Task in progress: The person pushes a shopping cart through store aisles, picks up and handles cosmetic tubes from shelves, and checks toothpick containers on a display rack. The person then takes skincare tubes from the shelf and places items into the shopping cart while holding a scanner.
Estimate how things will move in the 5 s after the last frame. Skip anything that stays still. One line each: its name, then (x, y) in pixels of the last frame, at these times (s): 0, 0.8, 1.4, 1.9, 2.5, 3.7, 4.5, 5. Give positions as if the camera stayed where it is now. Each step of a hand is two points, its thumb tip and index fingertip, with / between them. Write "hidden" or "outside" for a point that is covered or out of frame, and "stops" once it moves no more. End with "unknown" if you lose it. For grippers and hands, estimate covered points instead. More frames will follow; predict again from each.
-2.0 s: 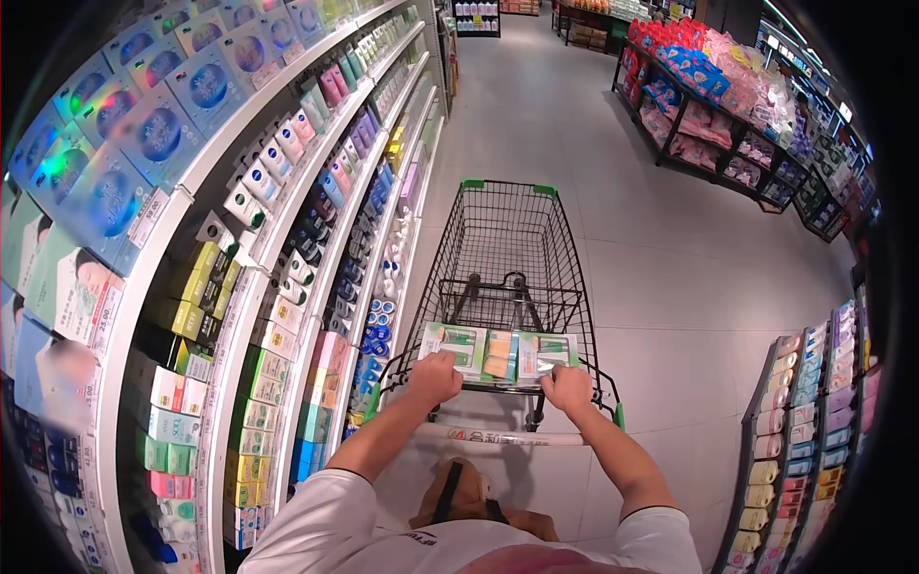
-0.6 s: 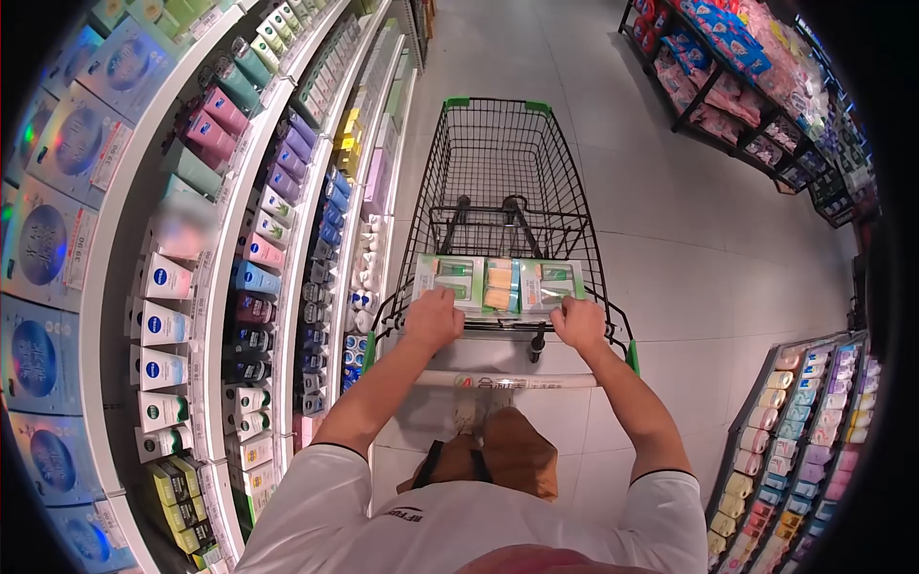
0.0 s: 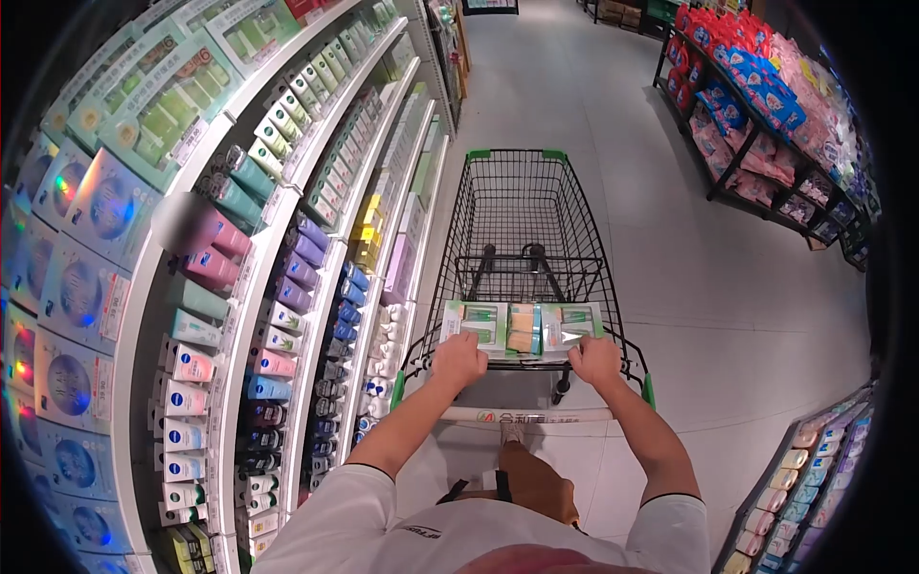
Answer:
black wire shopping cart: (520, 270) (527, 172) (518, 112) (518, 89) (519, 64) (527, 46) (549, 36) (551, 28)
left hand: (478, 352)/(474, 346) (498, 233)/(493, 232) (490, 152)/(487, 151) (491, 118)/(487, 99) (499, 91)/(495, 84) (520, 64)/(516, 65) (550, 61)/(541, 59) (557, 66)/(547, 65)
right hand: (574, 349)/(584, 352) (580, 232)/(588, 238) (562, 161)/(570, 166) (557, 132)/(564, 138) (555, 98)/(561, 103) (565, 65)/(571, 67) (608, 145)/(607, 154) (606, 128)/(611, 131)

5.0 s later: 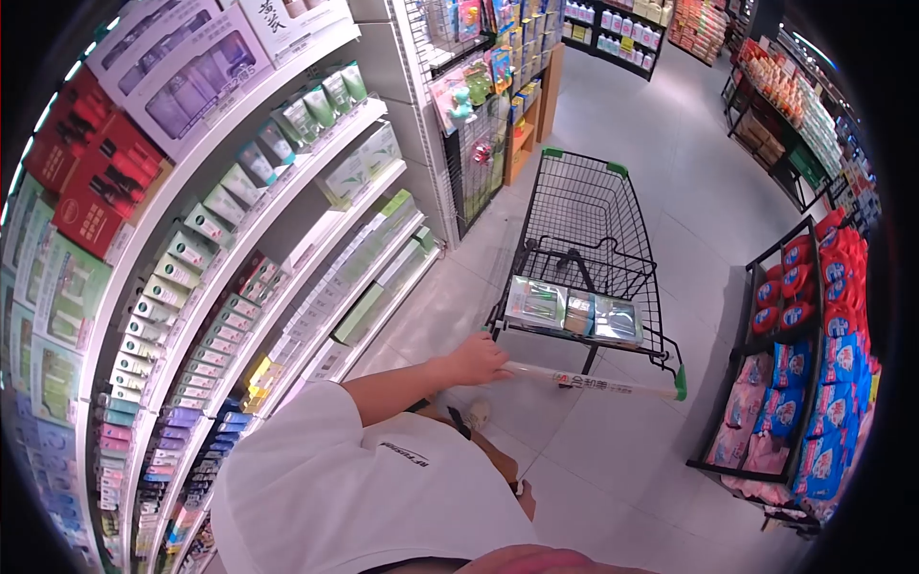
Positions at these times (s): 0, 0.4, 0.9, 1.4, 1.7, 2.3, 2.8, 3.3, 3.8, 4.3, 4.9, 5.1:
black handheld barcode scanner: hidden hidden (604, 470) (554, 343) (544, 345) (463, 242) (421, 145) (417, 138) (417, 123) (382, 210) (339, 210) (345, 211)
green and white skincare tube: (300, 121) (300, 121) (300, 121) (300, 121) (300, 121) (300, 121) (300, 121) (299, 124) (283, 120) (307, 137) (318, 160) (329, 161)
left hand: (509, 376)/(495, 364) (521, 377)/(506, 366) (523, 377)/(508, 366) (516, 380)/(506, 366) (494, 377)/(502, 354) (403, 224)/(404, 214) (313, 126)/(301, 116) (312, 129)/(295, 130) (298, 124)/(284, 123) (298, 142)/(313, 143) (308, 162)/(324, 164) (318, 163)/(333, 166)
right hand: (507, 488)/(524, 481) (523, 522)/(528, 511) (565, 495)/(586, 473) (522, 373)/(531, 370) (516, 368)/(523, 368) (428, 266)/(449, 261) (395, 167)/(411, 156) (412, 153)/(415, 149) (409, 140)/(412, 133) (390, 218)/(392, 202) (325, 225)/(340, 205) (332, 224)/(348, 203)

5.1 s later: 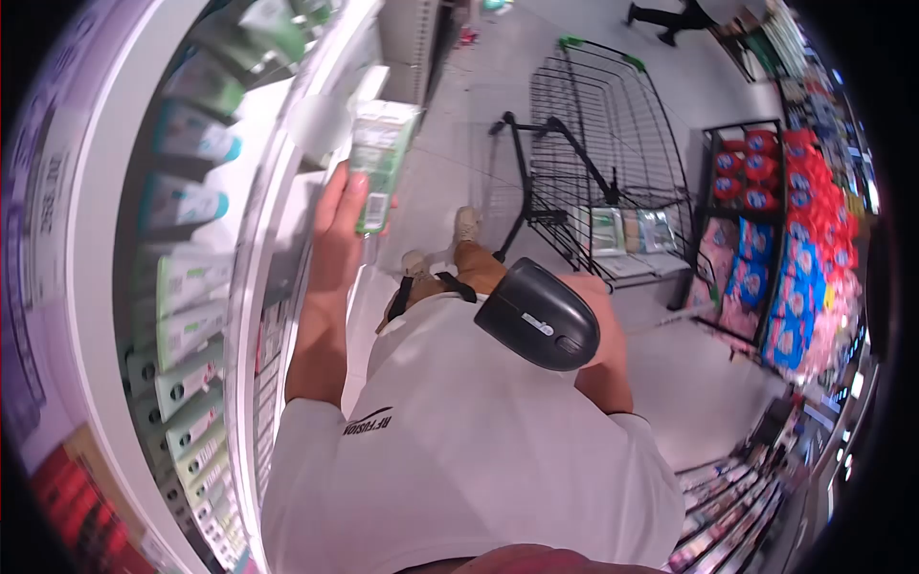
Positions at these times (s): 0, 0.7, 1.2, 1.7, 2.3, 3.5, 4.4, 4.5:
black handheld barcode scanner: (538, 316) (661, 333) (664, 335) (657, 347) (651, 341) (579, 241) (539, 172) (545, 162)
green and white skincare tube: (379, 161) (518, 206) (615, 225) (618, 221) (616, 216) hidden hidden hidden
left hand: (357, 174)/(379, 162) (517, 223)/(514, 216) (608, 240)/(603, 225) (610, 227)/(614, 215) (600, 226)/(607, 212) (414, 268)/(399, 259) (294, 36)/(244, 39) (301, 31)/(258, 40)
right hand: (534, 352)/(523, 288) (649, 327)/(654, 321) (655, 333)/(655, 327) (649, 342)/(651, 337) (638, 338)/(645, 333) (561, 267)/(570, 249) (524, 208)/(534, 177) (530, 196)/(538, 168)

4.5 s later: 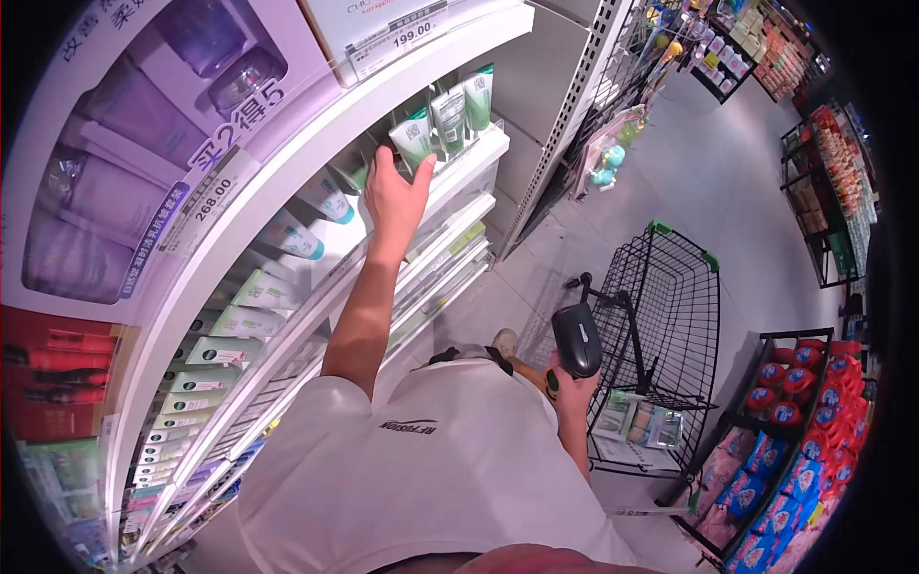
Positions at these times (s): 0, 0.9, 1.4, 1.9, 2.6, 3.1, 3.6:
black handheld barcode scanner: (576, 342) (599, 354) (498, 447) (542, 502) (624, 560) outside outside
green skincare tube with silver cap: (412, 142) (471, 261) (469, 302) (548, 360) (655, 425) (672, 418) (673, 417)
left hand: (432, 159)/(399, 147) (450, 244)/(508, 240) (454, 279)/(507, 306) (561, 361)/(581, 365) (652, 462)/(661, 436) (668, 432)/(685, 416) (660, 430)/(683, 413)
right hand: (551, 365)/(569, 344) (571, 366)/(577, 362) (470, 472)/(487, 442) (523, 518)/(540, 493) (609, 570)/(620, 560) outside outside

